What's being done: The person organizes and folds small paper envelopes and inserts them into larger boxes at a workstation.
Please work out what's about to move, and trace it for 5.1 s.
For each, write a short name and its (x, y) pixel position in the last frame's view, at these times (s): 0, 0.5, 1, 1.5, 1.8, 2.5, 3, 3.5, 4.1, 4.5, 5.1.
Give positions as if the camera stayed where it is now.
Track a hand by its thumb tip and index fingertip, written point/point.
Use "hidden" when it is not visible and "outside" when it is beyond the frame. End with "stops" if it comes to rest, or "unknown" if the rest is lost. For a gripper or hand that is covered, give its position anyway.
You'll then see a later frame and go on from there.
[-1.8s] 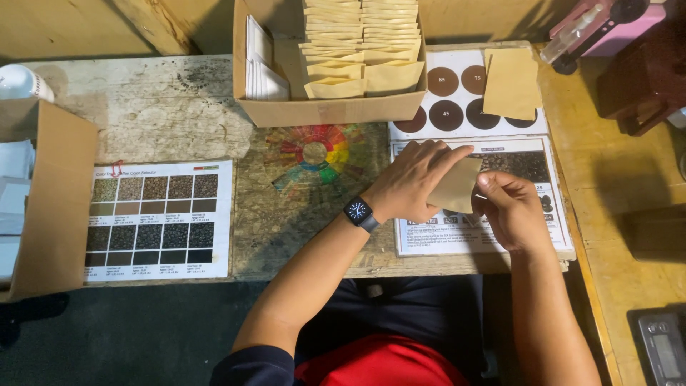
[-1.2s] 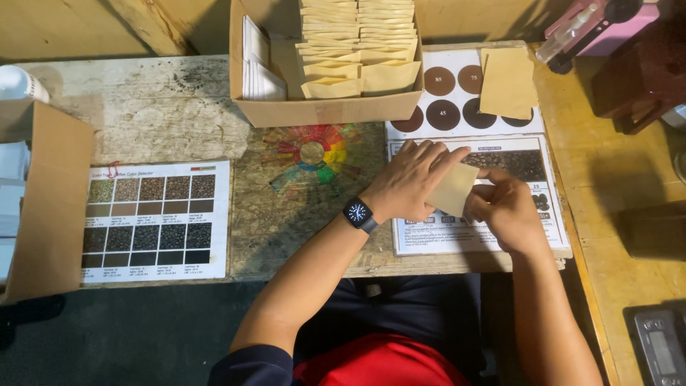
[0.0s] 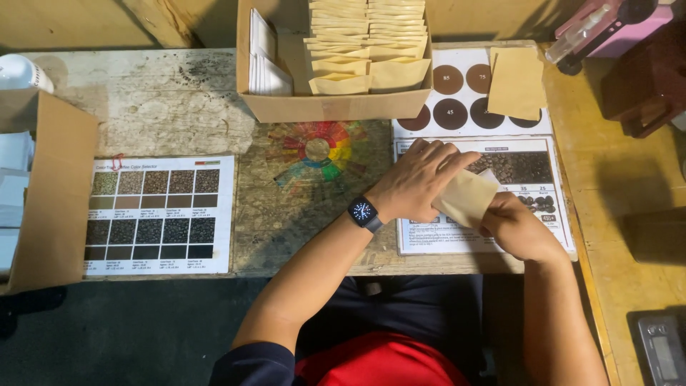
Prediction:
tan paper envelope: (464, 197) (460, 167) (415, 159) (422, 166) (424, 167) (423, 168) (403, 150) (396, 146) (397, 146) (403, 149) (410, 153)
white filter sachet: (489, 177) (489, 177) (489, 177) (489, 177) (489, 177) (489, 177) (489, 177) (481, 197) (458, 207) (452, 199) (460, 193)
left hand: (430, 203)/(479, 155) (425, 158)/(438, 97) (403, 137)/(418, 100) (420, 150)/(441, 107) (425, 155)/(452, 110) (429, 158)/(452, 115) (410, 137)/(420, 101) (399, 130)/(407, 97) (401, 130)/(409, 96) (405, 133)/(415, 96) (409, 137)/(420, 100)
right hand: (484, 218)/(469, 227) (470, 196)/(460, 185) (445, 199)/(435, 193) (417, 208)/(427, 210) (412, 202)/(424, 211) (414, 206)/(425, 214) (436, 206)/(435, 202) (467, 207)/(504, 188) (456, 200)/(471, 179) (455, 193)/(472, 179) (437, 201)/(446, 195)

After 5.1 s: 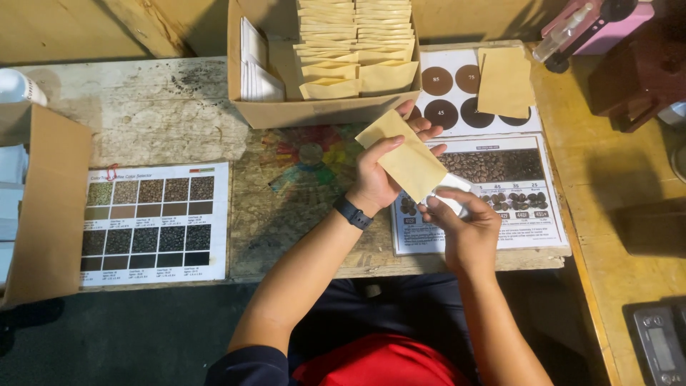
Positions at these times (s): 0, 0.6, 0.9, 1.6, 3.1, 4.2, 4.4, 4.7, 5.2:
tan paper envelope: (401, 154) (404, 156) (401, 152) (399, 150) (427, 172) (445, 116) (445, 110) (452, 110) (437, 123)
white filter sachet: (448, 192) (450, 193) (441, 194) (432, 199) hidden hidden hidden hidden hidden
left hand: (399, 139)/(409, 102) (405, 146)/(414, 99) (406, 151)/(414, 100) (404, 152)/(418, 104) (435, 191)/(467, 150) (415, 133)/(414, 117) (427, 133)/(419, 117) (430, 132)/(430, 134) (421, 129)/(407, 156)
right hand: (430, 201)/(438, 195) (429, 203)/(438, 194) (439, 199)/(453, 172) (438, 202)/(434, 197) (427, 203)/(431, 197) (515, 125)/(482, 113) (462, 99)/(464, 94) (463, 97)/(467, 106) (435, 105)/(429, 126)

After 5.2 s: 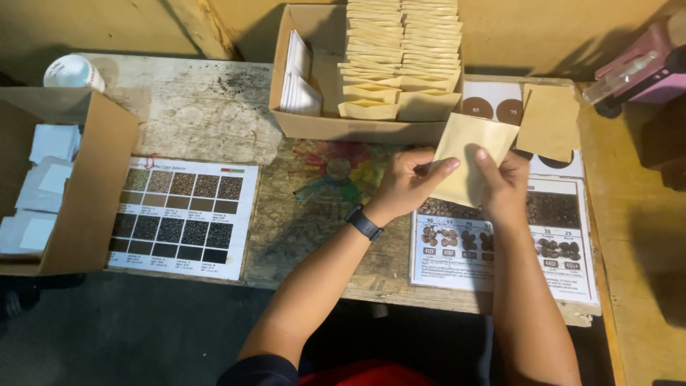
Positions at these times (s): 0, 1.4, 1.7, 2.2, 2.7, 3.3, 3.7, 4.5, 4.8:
tan paper envelope: (472, 159) (466, 162) (450, 145) (459, 129) (465, 130) (458, 166) (451, 173) (471, 146) (465, 134)
left hand: (455, 163)/(436, 188) (453, 158)/(432, 183) (438, 147)/(424, 172) (443, 153)/(427, 181) (446, 155)/(432, 184) (457, 161)/(437, 184) (444, 155)/(422, 187) (461, 174)/(440, 193) (455, 168)/(435, 191)
right hand: (471, 140)/(463, 159) (483, 145)/(465, 175) (446, 160)/(442, 180) (455, 154)/(445, 178) (463, 153)/(448, 175) (458, 155)/(455, 172) (460, 158)/(455, 186) (478, 146)/(464, 164) (460, 156)/(452, 176)

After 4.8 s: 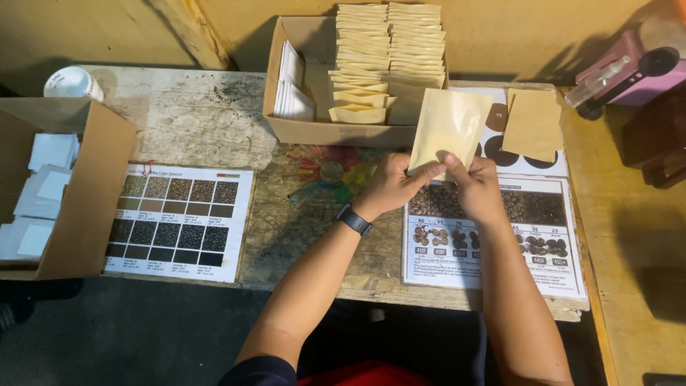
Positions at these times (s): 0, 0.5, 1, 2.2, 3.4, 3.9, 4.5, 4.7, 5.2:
tan paper envelope: (449, 134) (447, 138) (439, 162) (432, 171) (437, 168) (468, 152) (472, 140) (457, 147) (440, 188)
left hand: (440, 167)/(423, 189) (435, 160)/(420, 192) (436, 163)/(413, 185) (428, 147)/(407, 181) (425, 148)/(424, 150) (434, 162)/(432, 162) (426, 153)/(424, 150) (414, 143)/(414, 142) (420, 156)/(420, 155)
right hand: (446, 156)/(439, 176) (453, 151)/(440, 174) (443, 156)/(438, 176) (443, 153)/(436, 176) (432, 163)/(433, 163) (470, 139)/(470, 136) (454, 140)/(456, 137) (464, 140)/(464, 133) (452, 173)/(447, 176)

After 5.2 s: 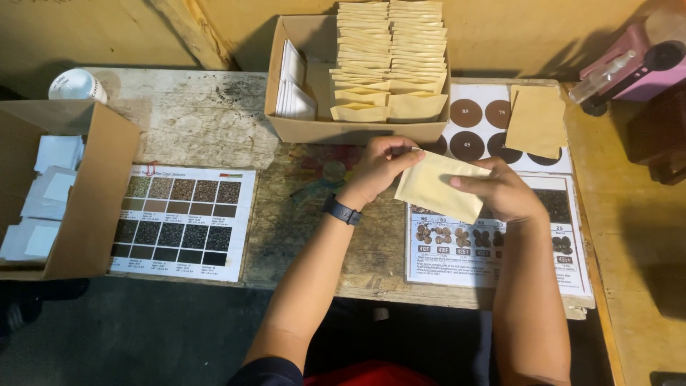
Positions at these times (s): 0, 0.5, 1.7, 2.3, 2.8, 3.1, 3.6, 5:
tan paper envelope: (443, 186) (440, 189) (418, 205) (426, 169) (424, 190) (439, 163) (424, 183) (452, 150)
left hand: (423, 153)/(423, 152) (428, 163)/(425, 163) (432, 173)/(427, 173) (416, 143)/(412, 151) (420, 167)/(417, 169) (413, 155)/(410, 158) (422, 159)/(418, 163) (420, 147)/(417, 143)
right hand: (455, 171)/(450, 173) (436, 168)/(431, 178) (425, 177)/(418, 181) (450, 164)/(444, 166) (429, 175)/(424, 180) (451, 149)/(448, 156) (430, 176)/(427, 185) (462, 145)/(459, 152)

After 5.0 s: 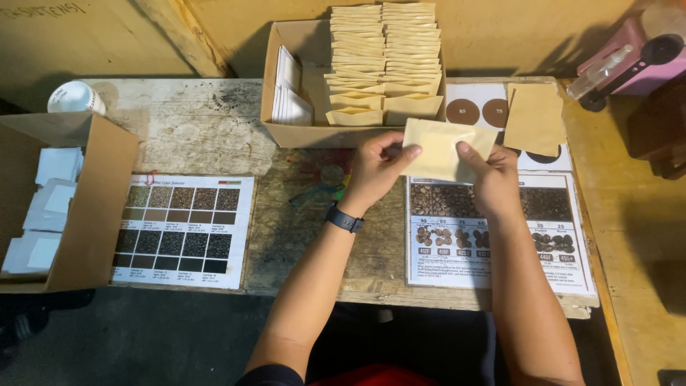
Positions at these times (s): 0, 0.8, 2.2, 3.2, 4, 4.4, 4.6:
tan paper envelope: (448, 151) (438, 162) (440, 147) (433, 144) (431, 151) (428, 160) (429, 162)
left hand: (416, 149)/(412, 145) (418, 143)/(408, 162) (436, 155)/(412, 179) (422, 160)/(411, 148) (425, 149)/(414, 150) (407, 136)/(402, 165) (426, 160)/(413, 161)
right hand: (459, 146)/(456, 153) (450, 157)/(451, 165) (433, 161)/(432, 165) (446, 149)/(443, 149) (438, 158)/(439, 154) (436, 163)/(437, 163) (439, 166)/(440, 164)

